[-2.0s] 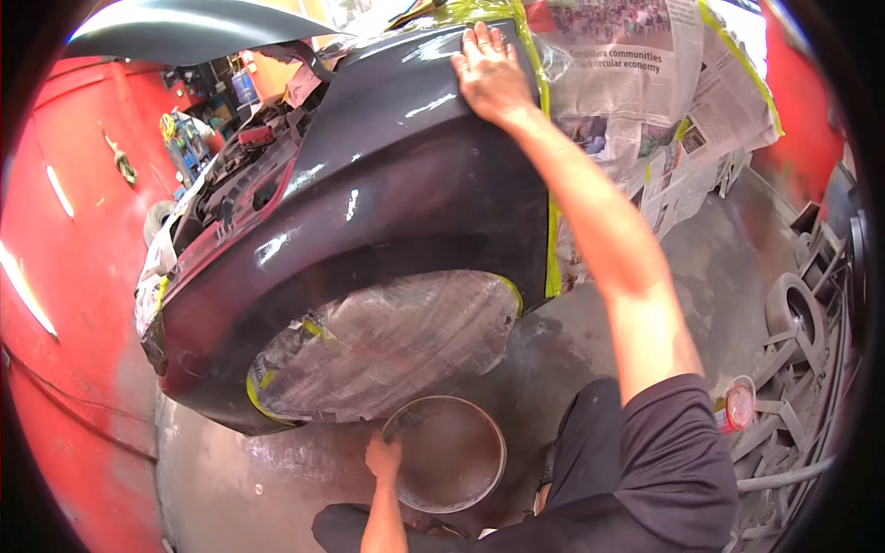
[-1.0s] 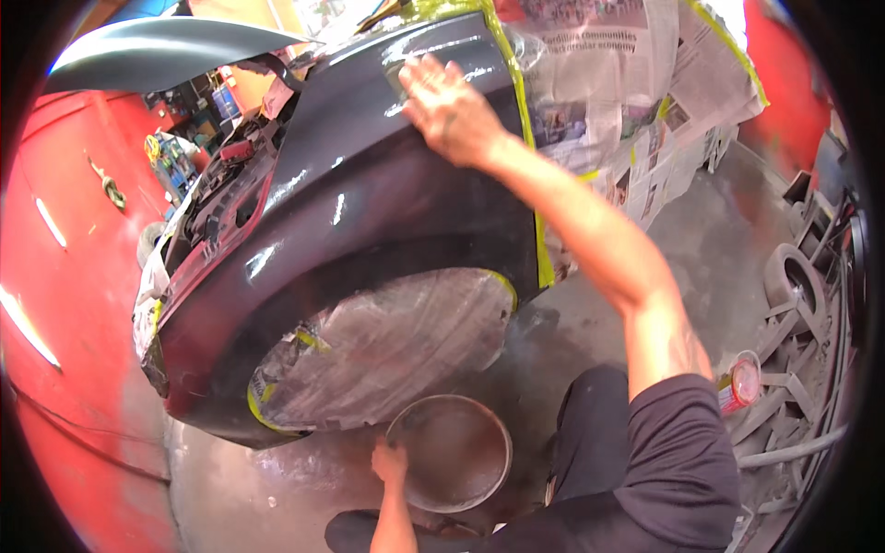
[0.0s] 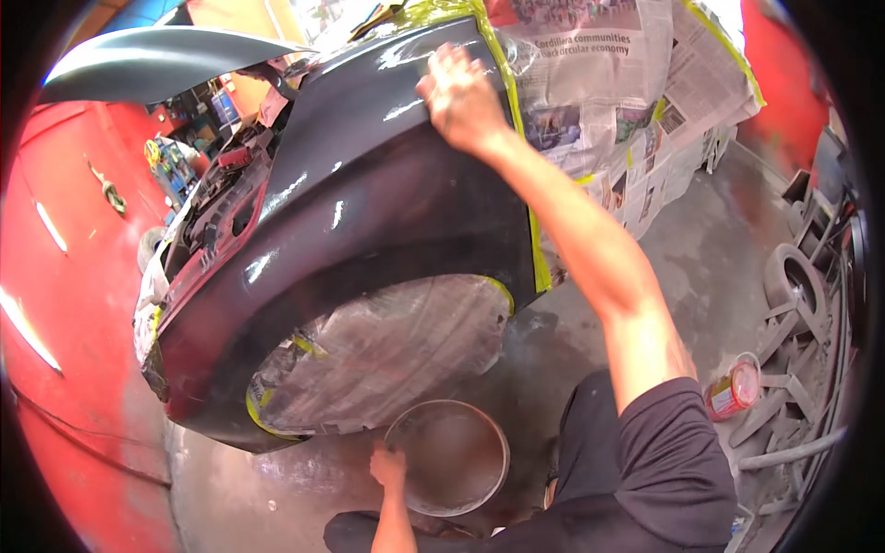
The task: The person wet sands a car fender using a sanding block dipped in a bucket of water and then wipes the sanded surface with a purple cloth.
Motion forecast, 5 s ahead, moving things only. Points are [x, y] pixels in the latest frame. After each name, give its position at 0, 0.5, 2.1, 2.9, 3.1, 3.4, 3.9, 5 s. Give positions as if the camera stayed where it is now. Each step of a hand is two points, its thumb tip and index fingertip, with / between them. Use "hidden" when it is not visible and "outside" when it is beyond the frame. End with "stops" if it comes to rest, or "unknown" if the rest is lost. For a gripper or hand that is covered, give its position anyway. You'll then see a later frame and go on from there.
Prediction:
small grey-and-yellow sanding block: [442, 66] [467, 91] [492, 440] [479, 433] [475, 408] [487, 412] [500, 418] [487, 440]
left hand: [400, 446]/[387, 444] [397, 446]/[384, 446] [473, 452]/[475, 440] [460, 439]/[474, 431] [433, 457]/[432, 456] [446, 474]/[441, 478] [432, 325]/[433, 354] [285, 240]/[264, 195]
right hand: [428, 86]/[441, 55] [448, 113]/[456, 80] [490, 437]/[471, 429] [490, 425]/[462, 416] [491, 415]/[467, 403] [497, 420]/[476, 407] [512, 423]/[491, 415] [510, 445]/[481, 435]

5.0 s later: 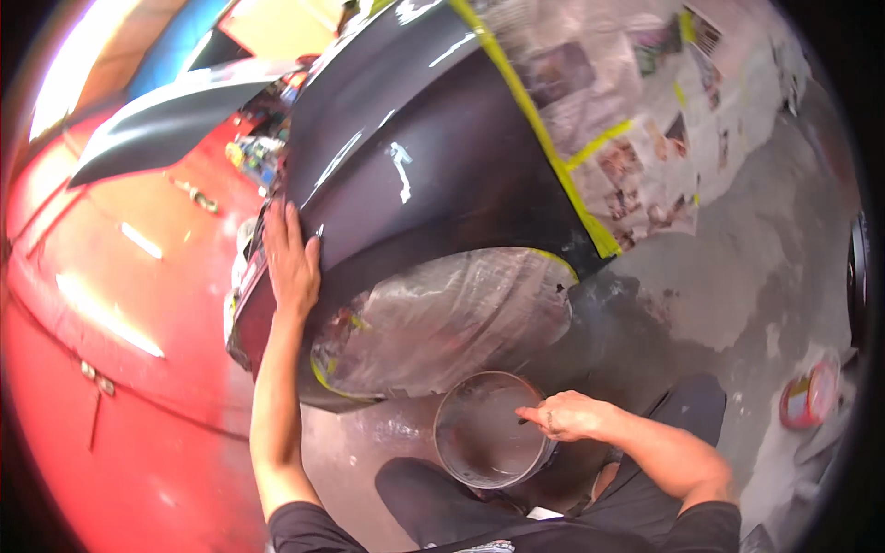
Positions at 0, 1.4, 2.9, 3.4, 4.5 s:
small grey-and-yellow sanding block: [527, 418] [526, 406] [540, 395] [532, 410] [546, 413]
left hand: [321, 231]/[294, 197] [559, 252]/[581, 219] [508, 435]/[505, 434] [374, 72]/[387, 69] [315, 301]/[281, 275]
right hand: [548, 426]/[523, 411] [539, 423]/[535, 419] [548, 398]/[531, 378] [548, 413]/[528, 396] [552, 411]/[540, 396]

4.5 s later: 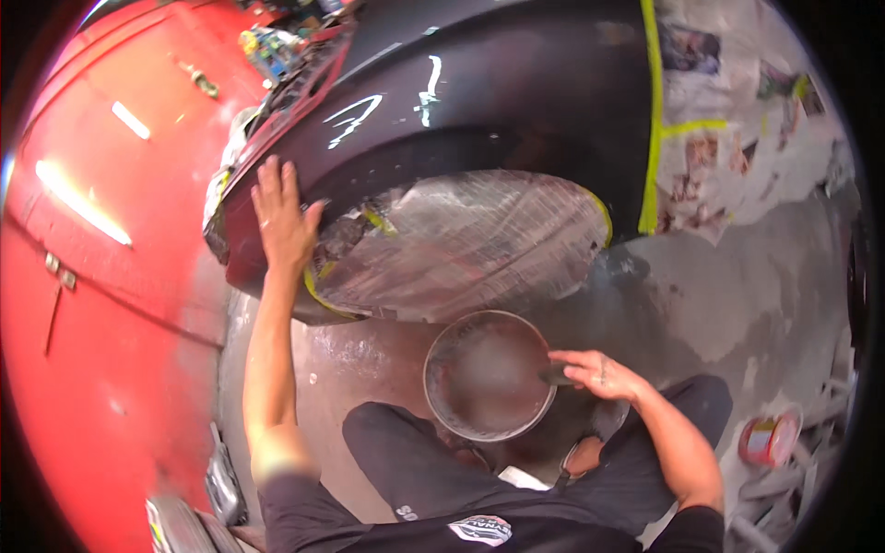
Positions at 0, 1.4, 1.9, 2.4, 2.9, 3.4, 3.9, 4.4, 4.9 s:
small grey-and-yellow sanding block: [556, 373] [502, 390] [514, 279] [308, 152] [280, 173] [263, 189] [254, 218] [276, 232] [254, 235]
left hand: [325, 196]/[292, 157] [486, 407]/[482, 393] [446, 352]/[438, 339] [449, 359]/[435, 343] [457, 345]/[455, 343] [458, 343]/[460, 343] [460, 341]/[463, 339] stops
right hand: [565, 372]/[551, 353] [499, 403]/[501, 390] [515, 298]/[515, 275] [341, 183]/[312, 154] [311, 193]/[279, 174] [285, 221]/[262, 197] [276, 245]/[253, 226] [287, 259]/[266, 241] [277, 250]/[255, 245]

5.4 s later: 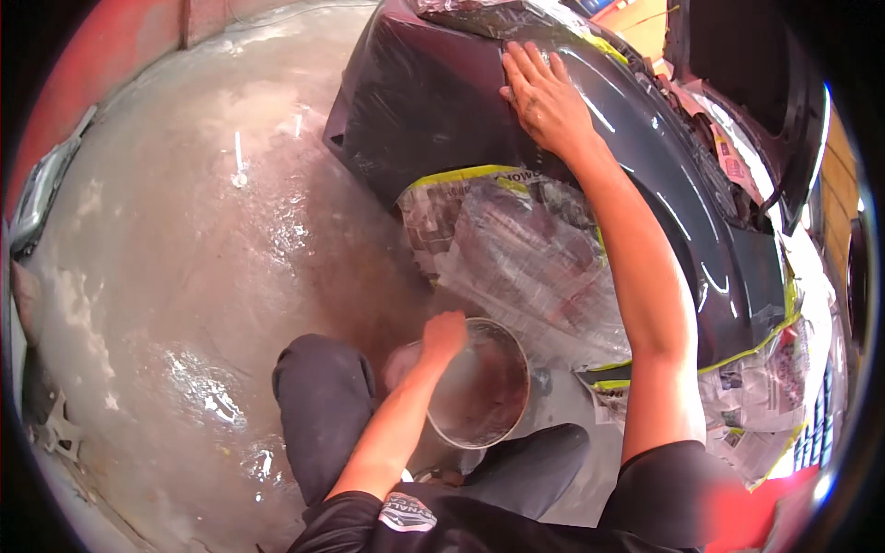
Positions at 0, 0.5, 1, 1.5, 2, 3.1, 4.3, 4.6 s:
small grey-and-yellow sanding block: [530, 64] [534, 120] [533, 67] [540, 116] [531, 66] [537, 138] [425, 30] [461, 50]
left hand: [459, 325]/[457, 323] [456, 324]/[455, 323] [460, 326]/[459, 324] [456, 323]/[455, 325] [462, 324]/[460, 324] [467, 326]/[461, 319] [449, 39]/[429, 20] [478, 57]/[469, 32]
right hand: [508, 98]/[513, 63] [511, 136]/[514, 101] [509, 106]/[510, 71] [512, 140]/[515, 103] [508, 101]/[511, 65] [522, 186]/[522, 147] [650, 243]/[655, 206] [652, 238]/[658, 201]

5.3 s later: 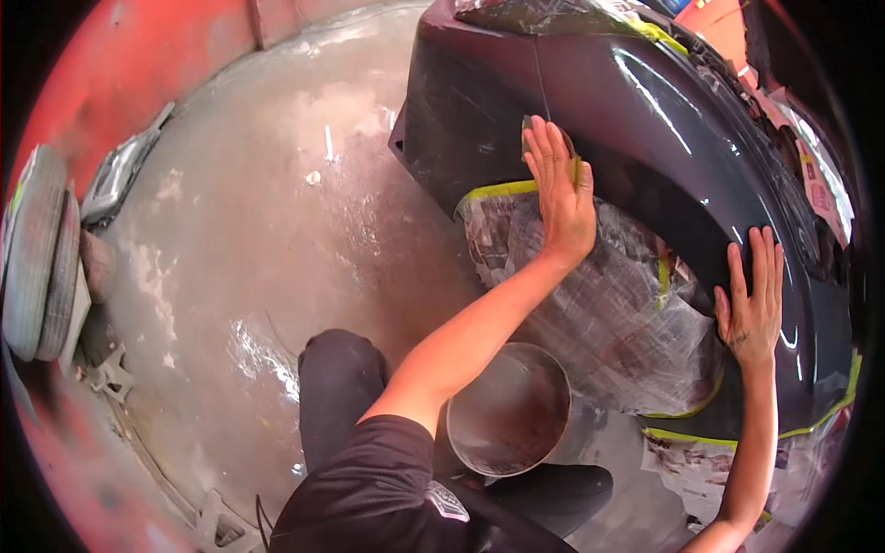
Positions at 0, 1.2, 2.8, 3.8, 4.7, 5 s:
small grey-and-yellow sanding block: [552, 149] [464, 175] [389, 59] [493, 167] [415, 130] [423, 119]
left hand: [574, 149]/[534, 109] [467, 167]/[447, 157] [426, 66]/[419, 62] [493, 155]/[461, 139] [429, 135]/[407, 128] [442, 120]/[423, 103]

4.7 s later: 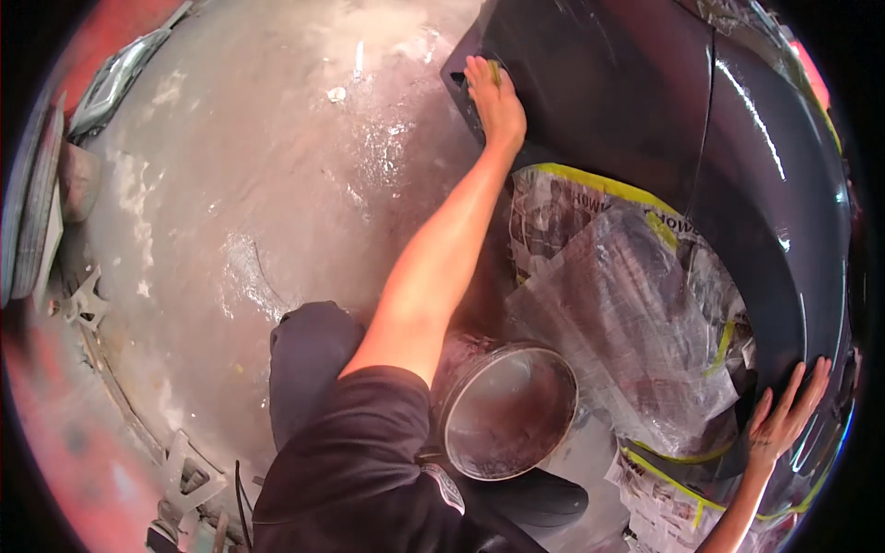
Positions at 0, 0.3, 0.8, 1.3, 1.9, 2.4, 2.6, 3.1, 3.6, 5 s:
small grey-and-yellow sanding block: [494, 75] [512, 66] outside outside outside outside [660, 28] outside [574, 7] [464, 115]
left hand: [510, 86]/[482, 69] [537, 75]/[515, 47] outside outside outside outside [642, 24]/[650, 18] [620, 17]/outside [602, 23]/outside [476, 112]/[465, 108]
right hand: [779, 387]/[805, 358] [777, 389]/[801, 360] [772, 383]/[796, 353] [768, 385]/[791, 355] [762, 387]/[788, 355] [762, 380]/[790, 347] [760, 381]/[790, 350] [763, 378]/[791, 345] [768, 376]/[792, 345] [779, 387]/[804, 359]

